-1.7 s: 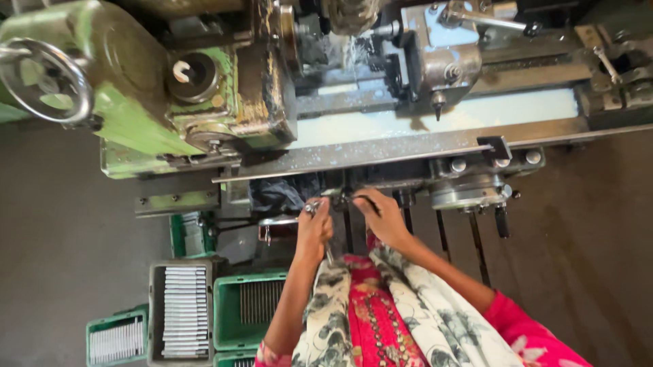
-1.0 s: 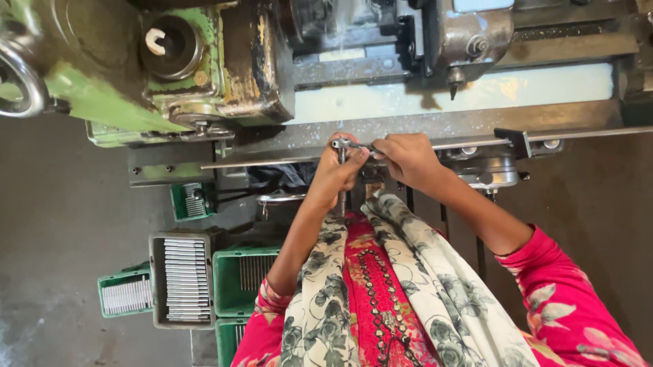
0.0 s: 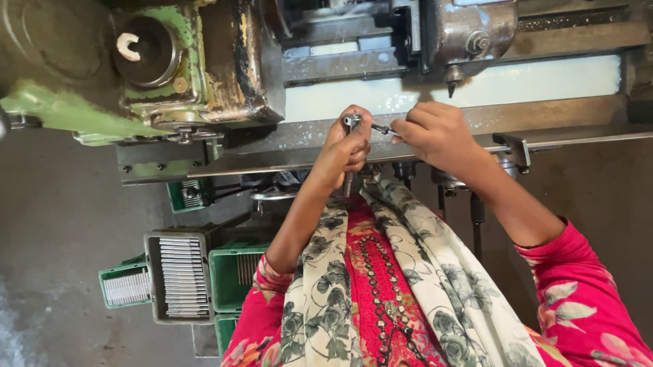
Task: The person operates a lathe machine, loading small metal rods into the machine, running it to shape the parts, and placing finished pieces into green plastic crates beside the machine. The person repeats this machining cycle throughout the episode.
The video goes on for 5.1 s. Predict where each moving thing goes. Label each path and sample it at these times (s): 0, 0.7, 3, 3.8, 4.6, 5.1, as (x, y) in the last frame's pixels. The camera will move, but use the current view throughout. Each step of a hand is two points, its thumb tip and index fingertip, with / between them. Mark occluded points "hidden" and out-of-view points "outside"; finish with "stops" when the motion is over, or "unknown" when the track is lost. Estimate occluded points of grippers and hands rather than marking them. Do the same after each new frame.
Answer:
small dark key wrench: (388, 131) (399, 106) hidden hidden hidden hidden
steel rod: (350, 161) (353, 119) hidden (335, 14) hidden hidden
steel rod: hidden hidden hidden hidden (331, 3) (329, 29)
round steel clamp collar: (351, 120) (352, 99) hidden hidden hidden hidden
left hand: (366, 117)/(368, 124) (379, 104)/(372, 120) unknown
right hand: (391, 141)/(397, 126) (386, 106)/(408, 97) (569, 27)/(568, 19) (570, 18)/(573, 11) unknown

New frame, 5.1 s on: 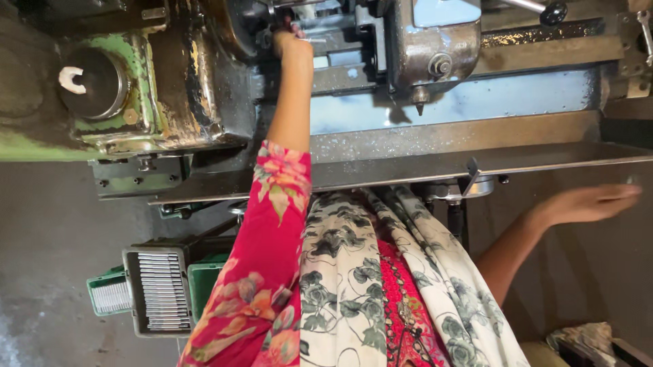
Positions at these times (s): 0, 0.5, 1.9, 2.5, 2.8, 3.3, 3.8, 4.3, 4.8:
small dark key wrench: hidden hidden (312, 221) (293, 216) (284, 214) (362, 217) (439, 220) (445, 220) (421, 192)
steel rod: (304, 39) (200, 181) (279, 239) (243, 227) (241, 232) (239, 237) (256, 273) (276, 271) hidden
round steel clamp collar: hidden (171, 158) (279, 239) (232, 227) (285, 224) (356, 220) (418, 216) (426, 219) (399, 194)
left hand: (275, 5)/(283, 3) (187, 153)/(182, 147) (290, 217)/(281, 236) (295, 224)/(286, 232) (264, 193)/(267, 208) (245, 235)/(244, 236) (261, 277)/(251, 262) (291, 263)/(263, 253) (276, 329)/(255, 318)
right hand: (627, 179)/(634, 170) (419, 139)/(426, 126) (308, 206)/(305, 218) (305, 225)/(305, 244) (272, 218)/(285, 210) (345, 202)/(348, 200) (434, 224)/(440, 220) (442, 224)/(445, 219) (417, 198)/(419, 193)

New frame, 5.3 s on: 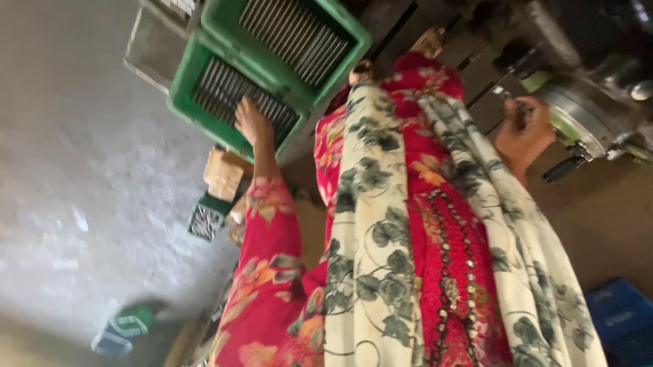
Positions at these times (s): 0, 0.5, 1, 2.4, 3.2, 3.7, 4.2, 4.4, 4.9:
small dark key wrench: (520, 106) (500, 34) (471, 41) (529, 18) outside outside outside hidden hidden
steel rod: (251, 106) outside (410, 55) (456, 26) outside outside outside outside outside
round steel clamp collar: (501, 93) (479, 10) (451, 26) outside outside outside outside outside hidden
left hand: (253, 98)/(245, 87) outside (444, 17)/(448, 14) (513, 6)/outside outside outside outside outside outside
right hand: (510, 100)/(517, 101) (492, 25)/(498, 24) (462, 43)/(478, 36) (511, 46)/(533, 17) (640, 7)/outside outside outside outside outside

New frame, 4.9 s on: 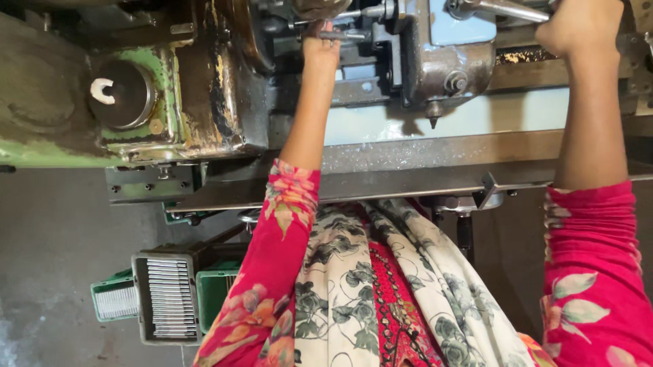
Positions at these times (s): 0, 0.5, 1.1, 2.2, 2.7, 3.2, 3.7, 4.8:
steel rod: (345, 14) (338, 66) (327, 38) hidden hidden (315, 98) (189, 255) (279, 251)
steel rod: (342, 36) (329, 49) (328, 49) hidden hidden hidden hidden hidden
round steel clamp collar: hidden hidden hidden hidden hidden hidden (155, 237) (285, 241)
tailstock lever with black knob: (510, 9) (508, 38) (507, 35) hidden hidden hidden hidden hidden
left hand: outside outside (297, 21)/(300, 20) unknown
right hand: (554, 26)/(553, 16) (523, 50)/(530, 44) (535, 56)/(536, 47) unknown

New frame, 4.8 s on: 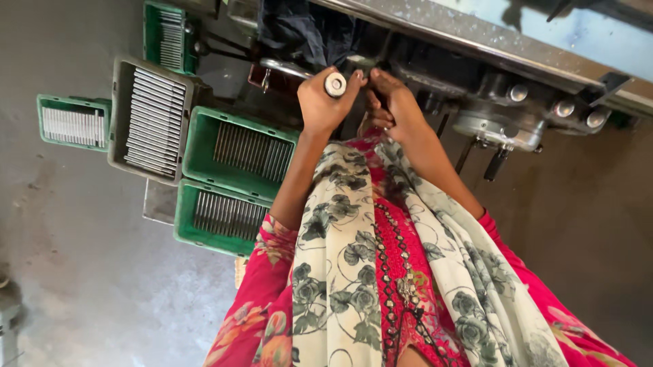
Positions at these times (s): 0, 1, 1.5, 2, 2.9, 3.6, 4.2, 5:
small dark key wrench: hidden (360, 97) (468, 151) (463, 150) (405, 139) (378, 128) (378, 141) hidden
steel rod: (335, 85) (336, 127) hidden hidden hidden hidden hidden hidden
steel rod: hidden hidden hidden hidden (246, 200) (347, 129) (358, 143) (319, 133)
round steel clamp collar: (335, 85) (337, 95) (447, 148) (438, 151) (391, 139) (355, 113) (359, 143) (322, 102)
left hand: (358, 72)/(342, 89) (331, 104)/(334, 118) unknown
right hand: (377, 72)/(368, 84) (359, 98)/(368, 93) (459, 153)/(470, 150) (451, 149)/(462, 147) (405, 138)/(409, 135) (376, 128)/(384, 124) (396, 139)/(383, 145) (366, 125)/(369, 118)

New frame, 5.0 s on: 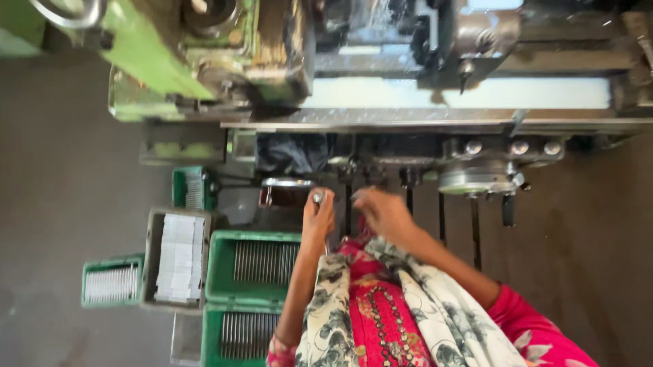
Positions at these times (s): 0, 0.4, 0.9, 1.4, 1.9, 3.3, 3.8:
small dark key wrench: hidden hidden (389, 137) (418, 115) (446, 123) hidden hidden
steel rod: hidden outside hidden hidden hidden (385, 40) (380, 18)
steel rod: (322, 224) (326, 228) (357, 161) (376, 140) (400, 119) (379, 34) (374, 35)
round steel clamp collar: (317, 197) (332, 193) (353, 132) (382, 109) (416, 94) hidden (346, 39)
tailstock lever with black knob: hidden outside outside outside outside (522, 14) (521, 9)
left hand: (329, 194)/(332, 196) (343, 190)/(339, 199) (367, 136)/(367, 145) (398, 106)/(385, 129) (427, 92)/(411, 110) outside (354, 10)/(356, 12)
right hand: (360, 203)/(361, 197) (359, 205)/(356, 196) (389, 134)/(405, 130) (413, 113)/(428, 116) (457, 125)/(465, 134) (539, 49)/(553, 44) (549, 45)/(558, 40)

